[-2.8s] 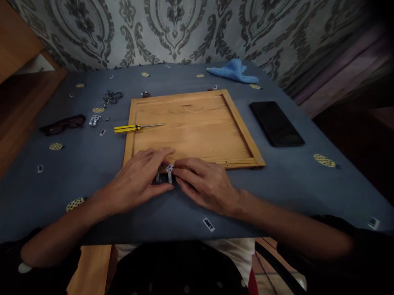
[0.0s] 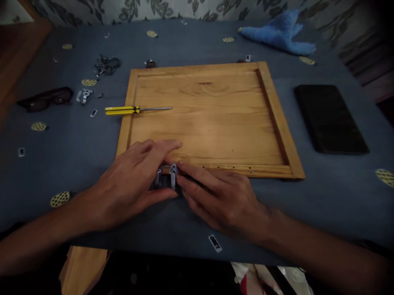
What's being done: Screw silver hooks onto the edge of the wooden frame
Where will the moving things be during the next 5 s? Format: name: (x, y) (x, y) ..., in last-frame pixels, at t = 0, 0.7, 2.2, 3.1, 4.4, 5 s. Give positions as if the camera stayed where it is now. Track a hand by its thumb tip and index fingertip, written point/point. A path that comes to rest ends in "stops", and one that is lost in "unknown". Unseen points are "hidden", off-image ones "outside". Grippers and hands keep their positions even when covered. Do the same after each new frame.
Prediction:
left hand: (175, 188)/(179, 146) (175, 188)/(180, 147) (176, 191)/(179, 145) (172, 197)/(178, 151) (182, 187)/(180, 151) (180, 189)/(180, 151)
right hand: (187, 189)/(177, 179) (188, 189)/(176, 180) (190, 190)/(176, 183) (184, 198)/(178, 186) (189, 190)/(178, 184) (189, 187)/(178, 185)

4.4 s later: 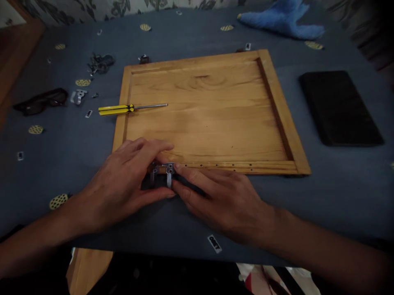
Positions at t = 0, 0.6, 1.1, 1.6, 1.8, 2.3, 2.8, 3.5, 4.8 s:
left hand: (176, 188)/(173, 150) (175, 189)/(173, 150) (178, 191)/(174, 150) (158, 170)/(154, 128) (130, 127)/(131, 113) (121, 118)/(121, 107) (77, 85)/(76, 77) (68, 90)/(58, 80) (86, 104)/(80, 93)
right hand: (183, 190)/(174, 184) (184, 187)/(174, 184) (184, 191)/(175, 184) (181, 191)/(172, 185) (183, 191)/(173, 186) (183, 193)/(173, 187) (184, 193)/(170, 186) (185, 196)/(169, 190) (185, 198)/(171, 189)

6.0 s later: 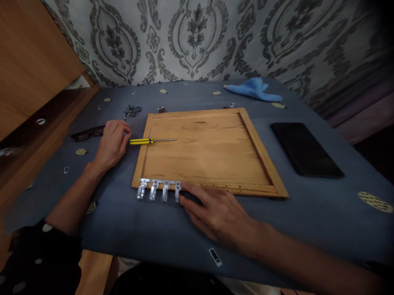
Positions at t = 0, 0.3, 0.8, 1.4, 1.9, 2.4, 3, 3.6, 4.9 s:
left hand: (131, 133)/(131, 132) (142, 138)/(143, 138) (171, 156)/(172, 157) (183, 213)/(190, 175) (177, 201)/(186, 167) (179, 200)/(184, 166) stops
right hand: (190, 204)/(179, 197) (190, 205)/(179, 198) (190, 207)/(180, 200) (189, 206)/(179, 197) (190, 204)/(181, 198) (196, 193)/(186, 185) (194, 195)/(183, 188) (192, 197)/(181, 190) (192, 199)/(181, 194)

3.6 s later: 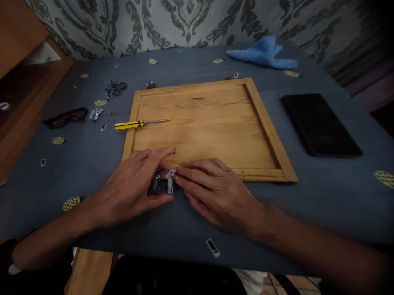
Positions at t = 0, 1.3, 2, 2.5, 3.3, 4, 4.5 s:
right hand: (187, 189)/(174, 181) (186, 191)/(174, 186) (185, 194)/(174, 189) (185, 194)/(174, 190) (175, 161)/(170, 160) (187, 161)/(173, 160) (197, 164)/(187, 169)

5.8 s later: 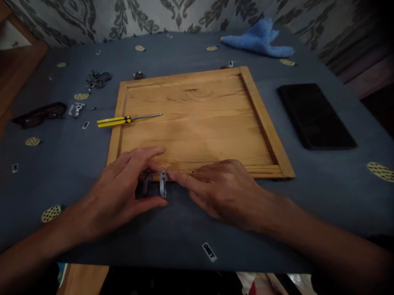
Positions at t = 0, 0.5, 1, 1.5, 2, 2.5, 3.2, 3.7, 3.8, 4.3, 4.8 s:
right hand: (191, 183)/(169, 172) (189, 183)/(169, 176) (189, 184)/(170, 177) (189, 182)/(170, 179) (188, 186)/(168, 178) (186, 185)/(171, 183) (189, 181)/(168, 180) (194, 162)/(181, 151) (191, 160)/(180, 153) (186, 156)/(183, 151) (176, 175)/(178, 176)

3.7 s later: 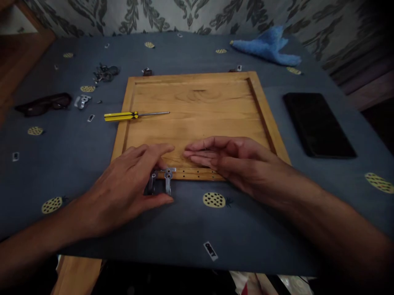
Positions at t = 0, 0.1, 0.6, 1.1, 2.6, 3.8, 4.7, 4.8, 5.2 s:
small screw: hidden hidden hidden (188, 171) (165, 172) (164, 172) (166, 168) (168, 163) (168, 163)
left hand: (172, 195)/(174, 149) (172, 197)/(174, 150) (173, 196)/(175, 150) (174, 197)/(175, 152) (168, 195)/(170, 159) (168, 196)/(169, 161) (168, 195)/(170, 157) stops
right hand: (204, 161)/(191, 150) (201, 159)/(190, 151) (198, 154)/(193, 149) (187, 172)/(188, 173) (170, 171)/(165, 173) (169, 171)/(166, 176) (174, 175)/(167, 171) (175, 176)/(169, 166) (182, 189)/(170, 183)

